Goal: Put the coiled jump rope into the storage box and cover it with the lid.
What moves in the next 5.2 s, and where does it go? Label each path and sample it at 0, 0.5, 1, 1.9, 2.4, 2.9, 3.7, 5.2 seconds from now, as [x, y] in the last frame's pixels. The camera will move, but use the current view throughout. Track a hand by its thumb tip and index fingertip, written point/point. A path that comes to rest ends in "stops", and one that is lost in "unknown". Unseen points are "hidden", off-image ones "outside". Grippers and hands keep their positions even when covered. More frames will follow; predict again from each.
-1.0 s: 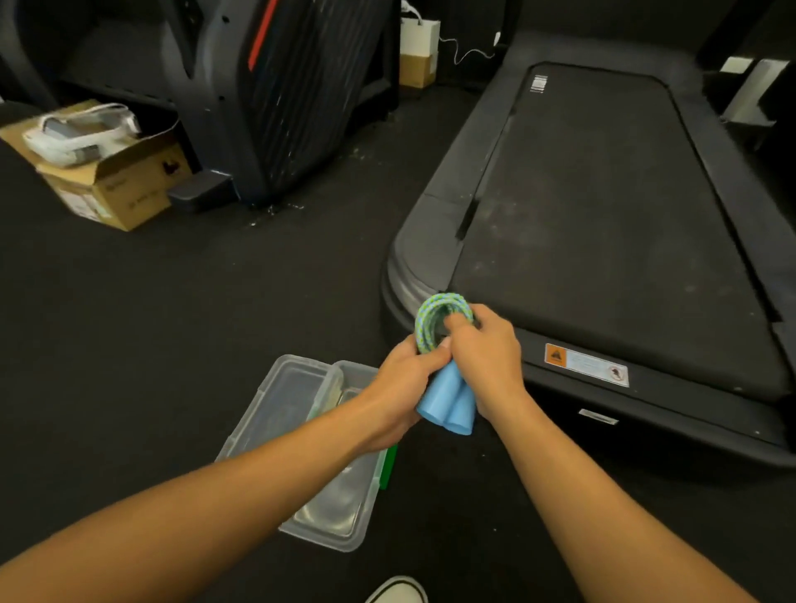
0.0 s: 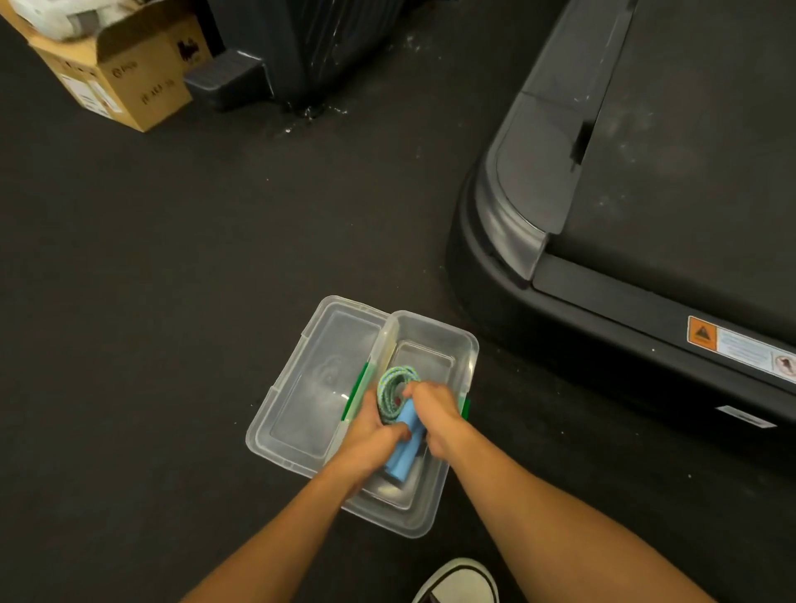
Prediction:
green jump rope with blue handles: [402, 416] [399, 419] [401, 412] [397, 423] [394, 426] [389, 434] [412, 425] [412, 425]
clear plastic lid: [321, 387] [321, 387] [321, 387] [321, 387] [328, 383] [331, 371] [411, 425] [407, 421]
left hand: [402, 436]/[397, 389] [401, 437]/[376, 384] [417, 465]/[419, 435] [370, 395]/[381, 378] [326, 407]/[275, 365] [305, 370]/[303, 363] [378, 413]/[374, 379] [362, 387]/[360, 364]
right hand: [402, 395]/[400, 396] [415, 395]/[413, 395] [448, 420]/[434, 412] [402, 449]/[394, 387] [403, 440]/[388, 388] [375, 405]/[374, 361] [449, 413]/[464, 404] [452, 409]/[465, 391]

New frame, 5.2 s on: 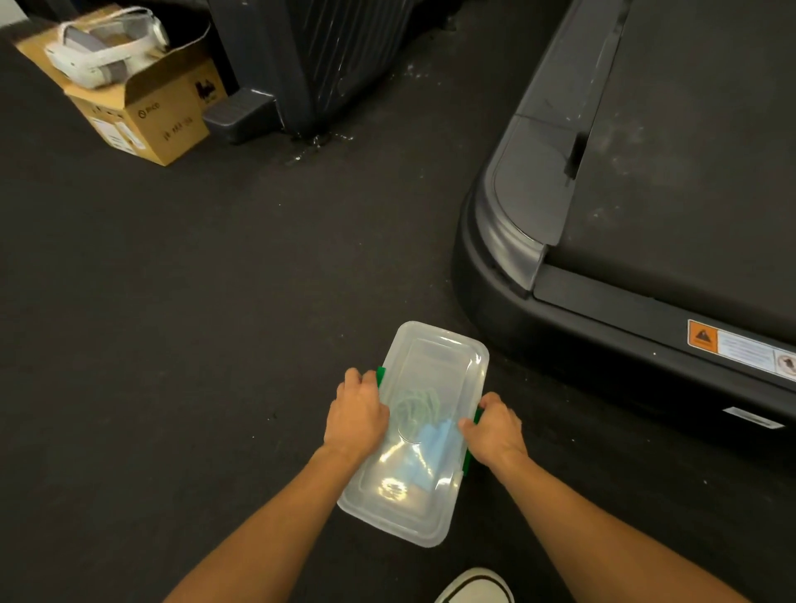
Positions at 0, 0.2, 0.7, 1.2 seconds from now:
left hand: [374, 398]/[371, 376] [376, 395]/[375, 379] [435, 432]/[411, 370] [435, 430]/[410, 369]
right hand: [461, 417]/[474, 400] [461, 417]/[473, 398] [457, 419]/[489, 404] [436, 436]/[474, 403]

